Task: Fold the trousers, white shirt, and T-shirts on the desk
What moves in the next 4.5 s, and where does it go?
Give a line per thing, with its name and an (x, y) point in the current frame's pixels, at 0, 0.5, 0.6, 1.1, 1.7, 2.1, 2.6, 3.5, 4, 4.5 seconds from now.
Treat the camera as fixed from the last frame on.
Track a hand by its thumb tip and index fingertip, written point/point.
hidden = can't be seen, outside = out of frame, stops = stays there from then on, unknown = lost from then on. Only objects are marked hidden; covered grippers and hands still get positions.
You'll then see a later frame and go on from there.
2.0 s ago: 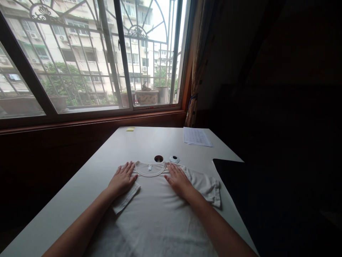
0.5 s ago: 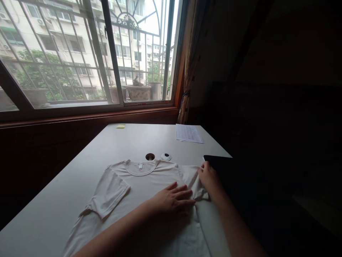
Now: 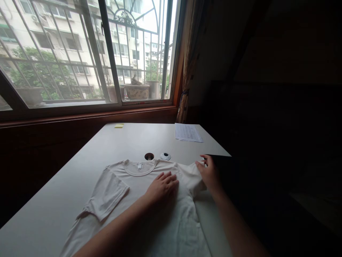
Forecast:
white T-shirt: (138, 214) (138, 213) (138, 213) (139, 214) (141, 215) (144, 217) (147, 217) (143, 218) (141, 216) (139, 217)
left hand: (175, 190)/(179, 183) (169, 181)/(174, 180) (163, 174)/(169, 173) (159, 174)/(161, 162) (162, 177)/(167, 174) (176, 167)/(176, 160) (176, 162)/(177, 158) (178, 175)/(182, 166) (178, 221)/(186, 198) (158, 221)/(168, 199)
right hand: (197, 161)/(201, 157) (190, 163)/(185, 163) (188, 166)/(188, 169) (188, 204)/(188, 198) (190, 204)/(191, 199) (193, 204)/(192, 200) (195, 207)/(194, 199) (180, 207)/(186, 198) (181, 177)/(186, 179) (178, 178)/(177, 168)

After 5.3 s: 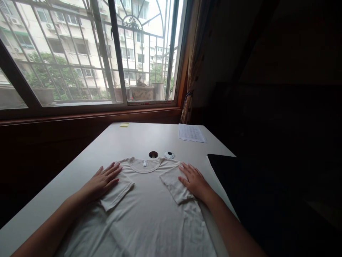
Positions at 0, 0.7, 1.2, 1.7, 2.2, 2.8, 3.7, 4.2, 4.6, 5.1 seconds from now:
left hand: (119, 179)/(123, 168) (130, 188)/(130, 172) (130, 187)/(131, 171) (131, 184)/(132, 169) stops
right hand: (180, 177)/(179, 167) (166, 182)/(168, 169) stops

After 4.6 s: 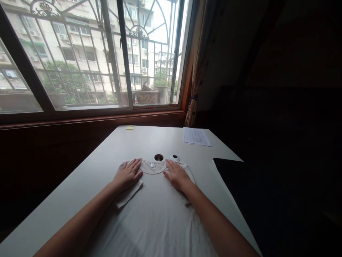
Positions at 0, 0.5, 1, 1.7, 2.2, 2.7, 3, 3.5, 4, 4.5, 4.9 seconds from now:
white T-shirt: (153, 216) (150, 215) (138, 214) (132, 216) (130, 211) (135, 207) (137, 205) (139, 199) (141, 197) (142, 195) (147, 191)
left hand: (143, 173)/(143, 162) (138, 173)/(139, 162) (124, 173)/(125, 163) unknown

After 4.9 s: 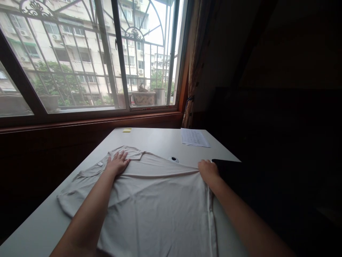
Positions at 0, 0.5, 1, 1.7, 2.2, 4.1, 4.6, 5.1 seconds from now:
white T-shirt: (145, 196) (147, 194) (150, 195) (154, 201) (156, 204) (152, 214) (154, 210) (152, 221)
left hand: (130, 159)/(127, 153) (127, 158)/(124, 152) (108, 173)/(112, 163) (87, 224)/(94, 203) (51, 246)/(67, 230) (88, 208)/(96, 191) (44, 238)/(47, 235) outside
right hand: (204, 168)/(200, 170) (168, 202)/(168, 185) (174, 237)/(168, 208) (197, 250)/(186, 216) (208, 254)/(196, 226) outside unknown

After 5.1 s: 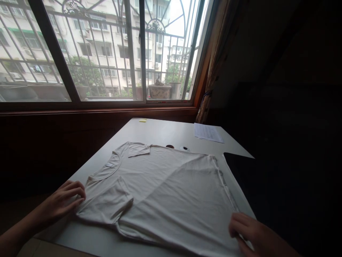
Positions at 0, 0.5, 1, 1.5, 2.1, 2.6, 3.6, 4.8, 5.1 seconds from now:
left hand: (83, 203)/(83, 202) (85, 202)/(84, 203) (84, 199)/(83, 202) (88, 196)/(84, 200) (91, 196)/(85, 199) (90, 196)/(94, 190) (118, 184)/(121, 178) (122, 193)/(131, 181) (123, 189)/(129, 175)
right hand: (237, 239)/(231, 242) (132, 203)/(132, 190) (133, 205)/(129, 192) (132, 207)/(128, 200) (117, 202)/(116, 186) (131, 199)/(130, 190) (133, 200)/(131, 186) (118, 237)/(118, 229) (117, 246)/(118, 239)

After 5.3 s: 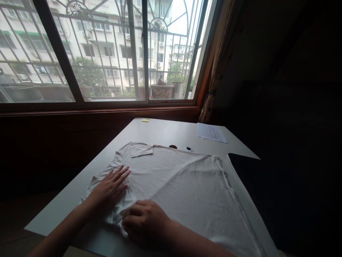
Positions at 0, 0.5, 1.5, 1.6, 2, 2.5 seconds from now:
left hand: (126, 186)/(131, 172) (123, 184)/(126, 170) (142, 202)/(151, 187) (152, 203)/(161, 186) (195, 186)/(196, 172) (228, 186)/(229, 177)
right hand: (124, 233)/(124, 229) (129, 235)/(124, 220) (195, 221)/(185, 202) (206, 216)/(199, 197) (212, 226)/(207, 203) (213, 228)/(208, 204)

